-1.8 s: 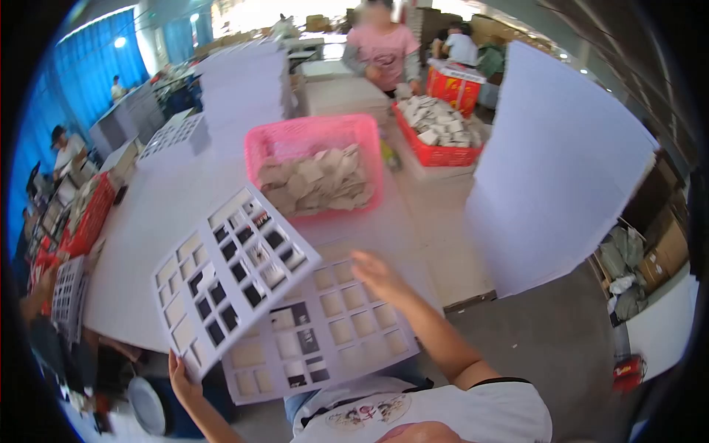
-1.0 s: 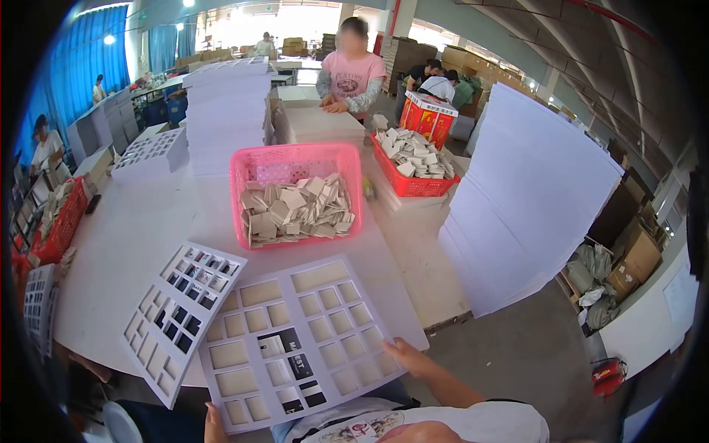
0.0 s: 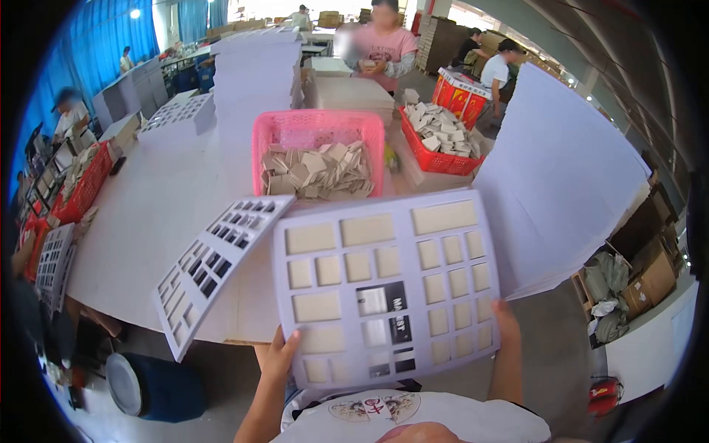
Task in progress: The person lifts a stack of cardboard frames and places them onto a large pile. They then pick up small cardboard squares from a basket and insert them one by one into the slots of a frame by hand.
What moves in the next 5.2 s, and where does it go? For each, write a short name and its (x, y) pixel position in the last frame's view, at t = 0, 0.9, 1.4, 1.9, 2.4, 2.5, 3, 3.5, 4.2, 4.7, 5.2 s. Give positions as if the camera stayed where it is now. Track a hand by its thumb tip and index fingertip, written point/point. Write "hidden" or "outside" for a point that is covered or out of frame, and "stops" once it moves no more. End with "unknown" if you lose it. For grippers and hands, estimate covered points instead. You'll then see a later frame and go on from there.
stack of white cardboard frames: (388, 290) (376, 246) (371, 234) (370, 236) (472, 123) (527, 109) (613, 69) (612, 117) (601, 118) (595, 111) (590, 97)
left hand: (294, 332)/(291, 319) (301, 304)/(297, 286) (301, 306)/(298, 288) (300, 306)/(297, 283) (225, 342)/(211, 281) (245, 318)/(239, 252) (661, 98)/(644, 91) (661, 134)/(636, 119) (657, 180)/(620, 135) (649, 175)/(621, 139) (470, 236)/(451, 206)
right hand: (489, 299)/(480, 295) (455, 261)/(446, 245) (447, 271)/(439, 250) (446, 282)/(438, 257) (618, 262)/(608, 219) (661, 238)/(647, 203) unknown

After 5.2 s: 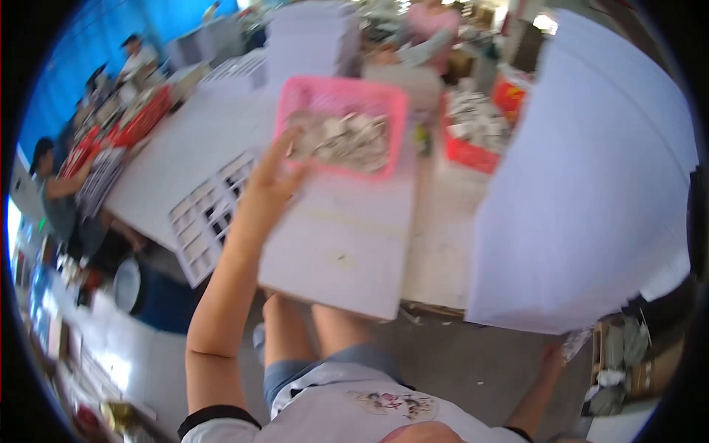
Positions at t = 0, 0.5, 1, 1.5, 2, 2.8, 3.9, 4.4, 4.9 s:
white slotted cardboard frame: (211, 216) (242, 223) (251, 251) (269, 239) (267, 235) (259, 233) (257, 227) stops
small grey cardboard square: hidden hidden hidden (317, 244) (310, 256) (302, 263) stops
small grey cardboard square: hidden hidden hidden hidden hidden hidden (313, 195) (310, 209) (311, 212)
left hand: (303, 180)/(287, 141) (195, 278)/(190, 272) (185, 295)/(182, 282) (185, 246)/(188, 233) (186, 236)/(188, 227) (214, 198)/(215, 195) (277, 187)/(282, 180) (277, 195)/(282, 191) (278, 197)/(283, 192)
right hand: (584, 313)/(586, 306) (366, 237)/(368, 235) (298, 213)/(300, 199) (315, 235)/(318, 231) (308, 244)/(309, 242) (297, 255)/(300, 247) (315, 192)/(316, 185) (313, 204)/(314, 200) (315, 207)/(315, 204)

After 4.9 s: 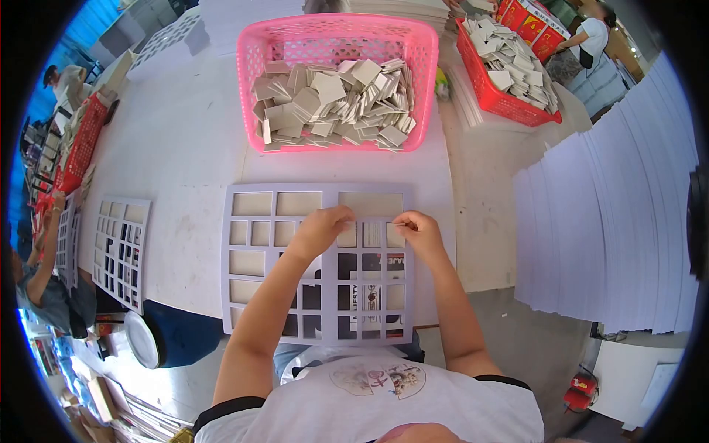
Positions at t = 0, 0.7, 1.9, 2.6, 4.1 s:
small grey cardboard square: hidden hidden (346, 248) (334, 265) (351, 259)
small grey cardboard square: hidden hidden (375, 231) (397, 260) hidden
left hand: (345, 226)/(350, 217) (348, 232)/(346, 222) (340, 242)/(338, 228) (325, 257)/(326, 243) (341, 255)/(338, 248)
right hand: (399, 228)/(397, 222) (399, 226)/(397, 214) (382, 228)/(384, 222) (402, 256)/(399, 242) (369, 264)/(370, 255)

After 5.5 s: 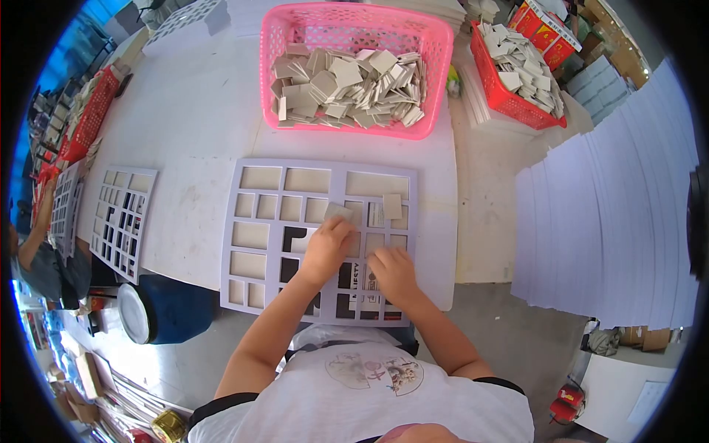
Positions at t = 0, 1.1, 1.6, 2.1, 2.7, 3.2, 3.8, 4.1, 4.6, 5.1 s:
small grey cardboard square: (392, 206) (373, 277) stops
small grey cardboard square: (338, 213) (354, 201) (377, 216) (379, 218) hidden hidden (378, 222) stops
small grey cardboard square: hidden hidden hidden hidden hidden (365, 189) (374, 243) (352, 274) (343, 286) (345, 286)
small grey cardboard square: hidden hidden hidden hidden hidden hidden (337, 236) (334, 234) (322, 238) (340, 311)
left hand: (349, 237)/(352, 228) (350, 207)/(352, 197) (376, 206)/(375, 201) (378, 212)/(380, 207) (369, 226)/(377, 221) (357, 213)/(354, 189) (320, 230)/(320, 224) (318, 231)/(316, 227) (303, 242)/(304, 236) (330, 306)/(333, 304)
right hand: (374, 268)/(372, 259) (379, 266)/(378, 262) (377, 273)/(377, 268) (400, 249)/(400, 245) (410, 119)/(416, 111) (377, 192)/(379, 178) (380, 241)/(378, 229) (364, 262)/(362, 260) (354, 280)/(353, 277) (333, 242)/(327, 226)

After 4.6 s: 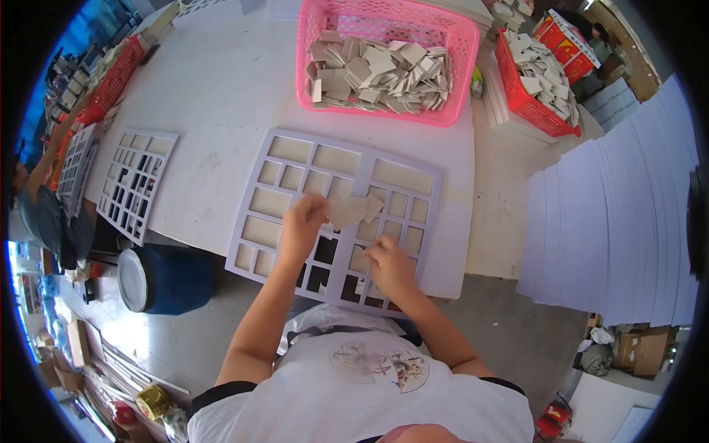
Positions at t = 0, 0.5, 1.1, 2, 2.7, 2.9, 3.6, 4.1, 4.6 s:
small grey cardboard square: (342, 213) (352, 289) stops
small grey cardboard square: hidden (350, 205) (348, 203) (386, 271) (376, 294) stops
small grey cardboard square: hidden hidden hidden (370, 239) (370, 239) (375, 264) (403, 297) (400, 304) (396, 300)
small grey cardboard square: hidden hidden hidden (374, 207) (358, 210) (345, 221) (358, 275) (363, 281) (189, 242)
left hand: (325, 212)/(326, 206) (343, 279)/(347, 277) (345, 292)/(354, 286) (366, 219)/(364, 197) (350, 216)/(350, 203) (336, 224)/(336, 210) (347, 269)/(347, 267) (352, 277)/(353, 273) (182, 248)/(185, 244)
right hand: (370, 255)/(370, 252) (354, 215)/(350, 198) (348, 216)/(347, 202) (397, 268)/(395, 262) (382, 301)/(381, 293) (384, 275)/(385, 262) (411, 292)/(409, 283) (409, 297)/(410, 289) (408, 295)/(415, 281)

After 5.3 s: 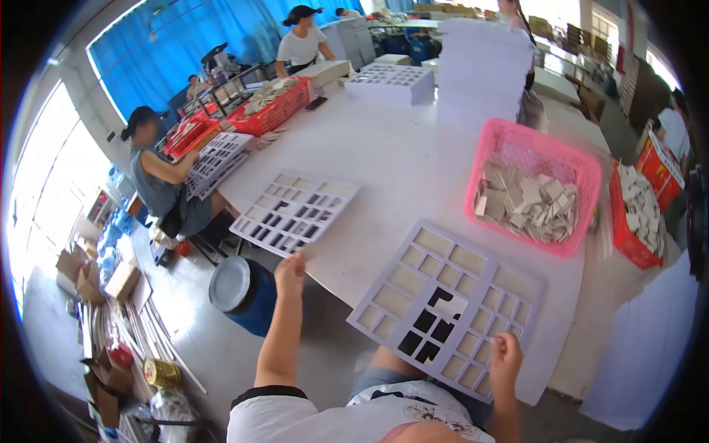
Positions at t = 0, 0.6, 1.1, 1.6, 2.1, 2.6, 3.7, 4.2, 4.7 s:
white slotted cardboard frame: (295, 214) (393, 291) (454, 313) (444, 313) (445, 306) stops
small grey cardboard square: (299, 253) (404, 375) (382, 299) (371, 305) (368, 300) (457, 274) (484, 288) (478, 290) hidden
bunch of grey cardboard squares: hidden hidden hidden hidden hidden (541, 229) (513, 320) (498, 312) (486, 297)
left hand: (298, 256)/(298, 257) (393, 364)/(393, 363) (377, 299)/(371, 295) (361, 301)/(356, 298) (357, 293)/(354, 291) (448, 267)/(450, 261) (488, 294)/(490, 284) (493, 320)/(495, 309) (478, 310)/(477, 303)
right hand: (491, 343)/(497, 337) (452, 319)/(463, 302) (512, 354)/(521, 346) (532, 308)/(540, 305) (524, 238)/(538, 225) (540, 232)/(543, 233) (525, 321)/(517, 316) (508, 299)/(508, 299) (498, 291)/(497, 289)

